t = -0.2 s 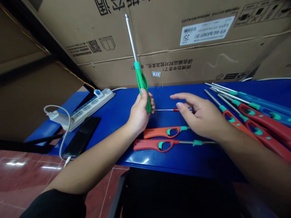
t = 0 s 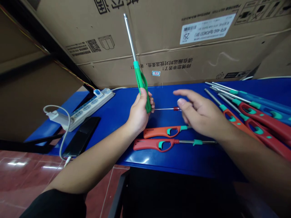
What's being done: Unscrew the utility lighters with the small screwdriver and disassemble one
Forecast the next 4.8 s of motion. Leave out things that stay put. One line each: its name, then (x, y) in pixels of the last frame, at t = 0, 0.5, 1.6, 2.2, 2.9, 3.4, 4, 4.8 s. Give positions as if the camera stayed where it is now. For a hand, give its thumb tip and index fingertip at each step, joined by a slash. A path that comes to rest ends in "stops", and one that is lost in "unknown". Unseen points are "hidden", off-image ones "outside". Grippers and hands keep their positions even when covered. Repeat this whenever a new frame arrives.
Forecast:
green utility lighter: (141, 81) (143, 82) (140, 81) (146, 84) (137, 78) (137, 79) (137, 80) (139, 84)
small purple-handled screwdriver: (176, 109) (176, 108) (177, 108) (167, 107) (162, 103) (165, 102) (161, 105) (164, 111)
left hand: (142, 85)/(151, 96) (143, 86)/(152, 96) (141, 86)/(151, 95) (148, 92)/(156, 100) (141, 87)/(149, 94) (142, 89)/(150, 95) (139, 85)/(148, 94) (139, 81)/(147, 95)
right hand: (177, 105)/(173, 96) (178, 106)/(173, 94) (179, 112)/(171, 99) (157, 113)/(161, 118) (152, 111)/(153, 111) (153, 109)/(154, 108) (153, 112)/(153, 112) (161, 111)/(158, 111)

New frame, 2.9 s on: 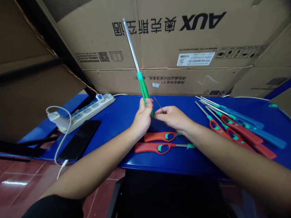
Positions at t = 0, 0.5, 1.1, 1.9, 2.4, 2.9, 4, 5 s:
green utility lighter: (144, 90) (145, 90) (145, 91) (144, 94) (122, 82) (168, 121) (170, 128) (166, 128)
small purple-handled screwdriver: (163, 111) (165, 110) (162, 113) (163, 118) (154, 110) (221, 103) (225, 120) (176, 127)
orange utility lighter: (216, 127) (216, 127) (216, 127) (216, 127) (216, 127) (216, 127) (211, 112) (150, 107)
left hand: (147, 97)/(152, 103) (149, 99)/(153, 103) (145, 95)/(152, 103) (144, 92)/(149, 103) (126, 82)/(130, 88) (163, 122)/(163, 124) (163, 128)/(165, 127) (153, 115)/(149, 112)
right hand: (154, 118)/(155, 117) (155, 116)/(155, 115) (155, 118)/(155, 119) (160, 118)/(158, 118) (153, 114)/(152, 113) (210, 105)/(211, 107) (211, 121)/(215, 122) (173, 132)/(168, 126)

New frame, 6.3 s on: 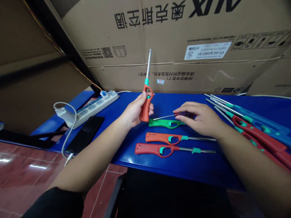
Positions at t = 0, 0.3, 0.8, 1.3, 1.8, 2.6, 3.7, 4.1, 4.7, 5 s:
small purple-handled screwdriver: (177, 114) (182, 110) (175, 121) (173, 121) (170, 119) (173, 117) stops
orange utility lighter: (147, 96) (145, 88) (149, 92) (147, 93) (141, 92) (144, 93) stops
left hand: (146, 91)/(154, 96) (144, 90)/(150, 88) (144, 94)/(154, 93) (141, 94)/(151, 91) (138, 94)/(141, 87) (141, 95)/(145, 87) (143, 95)/(146, 92) stops
right hand: (178, 117)/(175, 114) (180, 114)/(180, 110) (175, 122)/(174, 122) (171, 124)/(171, 122) (172, 123)/(167, 107) (176, 118)/(173, 104) (174, 121)/(170, 105) (174, 119)/(171, 106) (177, 118)/(175, 104) (175, 116)/(174, 105)

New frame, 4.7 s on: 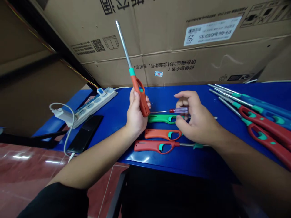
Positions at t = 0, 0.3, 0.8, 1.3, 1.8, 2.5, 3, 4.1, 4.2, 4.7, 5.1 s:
small purple-handled screwdriver: (172, 111) (171, 110) (174, 113) (171, 112) (166, 109) (159, 127) (151, 113) (146, 107) (146, 108) (151, 101) (187, 87)
orange utility lighter: (138, 88) (138, 90) (138, 88) (144, 89) (138, 89) (144, 93) (131, 87) (128, 85) (128, 85) (111, 79) (150, 97)
left hand: (138, 90)/(140, 88) (138, 90)/(140, 89) (138, 90)/(139, 86) (145, 96)/(142, 85) (138, 93)/(136, 84) (142, 92)/(144, 91) (131, 94)/(129, 85) (123, 89)/(126, 84) (122, 88)/(125, 83) (111, 77)/(113, 77) (150, 99)/(152, 95)
right hand: (175, 114)/(172, 98) (173, 111)/(172, 99) (176, 116)/(174, 115) (154, 116)/(155, 118) (153, 115)/(152, 116) (153, 116)/(153, 118) (144, 113)/(149, 120) (139, 109)/(144, 115) (140, 110)/(144, 114) (148, 106)/(149, 106) (176, 89)/(176, 91)

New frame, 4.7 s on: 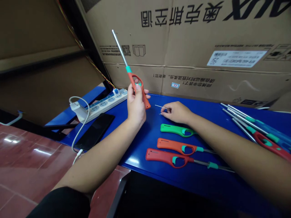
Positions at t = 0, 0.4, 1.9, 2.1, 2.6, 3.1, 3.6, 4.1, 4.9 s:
small purple-handled screwdriver: (165, 110) (208, 104) hidden outside (210, 117) (201, 131) (206, 131) (204, 129) (201, 128)
orange utility lighter: (136, 84) (168, 106) (195, 133) stops
red utility lighter: (266, 142) hidden (277, 133) (257, 107) (169, 91) (173, 93) (169, 94) stops
left hand: (140, 82)/(139, 82) (169, 109)/(170, 105) (199, 175)/(208, 140) (215, 157)/(214, 127) (165, 92)/(179, 93) (168, 95)/(181, 97) (167, 102)/(176, 99) (168, 104)/(175, 99) (166, 101)/(173, 103)
right hand: (162, 114)/(162, 114) (196, 104)/(194, 105) (286, 146)/outside (269, 121)/(252, 130) (204, 121)/(205, 117) (199, 132)/(195, 133) (213, 126)/(205, 124) (203, 126)/(200, 117) (206, 124)/(197, 118)

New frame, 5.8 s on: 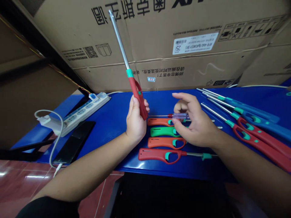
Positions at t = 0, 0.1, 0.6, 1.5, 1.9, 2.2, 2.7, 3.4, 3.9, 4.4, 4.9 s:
small purple-handled screwdriver: (171, 116) (171, 116) (172, 115) (173, 116) (172, 116) (175, 115) (174, 114) (176, 120) (175, 124) (181, 121) (173, 122)
red utility lighter: (137, 91) (137, 91) (137, 91) (138, 91) (139, 91) (140, 91) (140, 92) (153, 95) (154, 96) (158, 100) (152, 96)
left hand: (134, 96)/(143, 98) (135, 95)/(143, 98) (135, 95)/(143, 97) (137, 96)/(144, 97) (137, 96)/(144, 99) (138, 96)/(145, 96) (138, 96)/(144, 97) (159, 104)/(157, 96) (158, 103)/(159, 102) (161, 104)/(163, 104) (162, 106)/(156, 99)
right hand: (173, 118)/(171, 95) (174, 115)/(170, 97) (174, 115)/(169, 100) (174, 111)/(168, 103) (173, 113)/(166, 106) (176, 107)/(170, 105) (174, 114)/(165, 108) (166, 119)/(165, 120) (171, 125)/(169, 126) (170, 119)/(171, 123) (167, 120)/(171, 125)

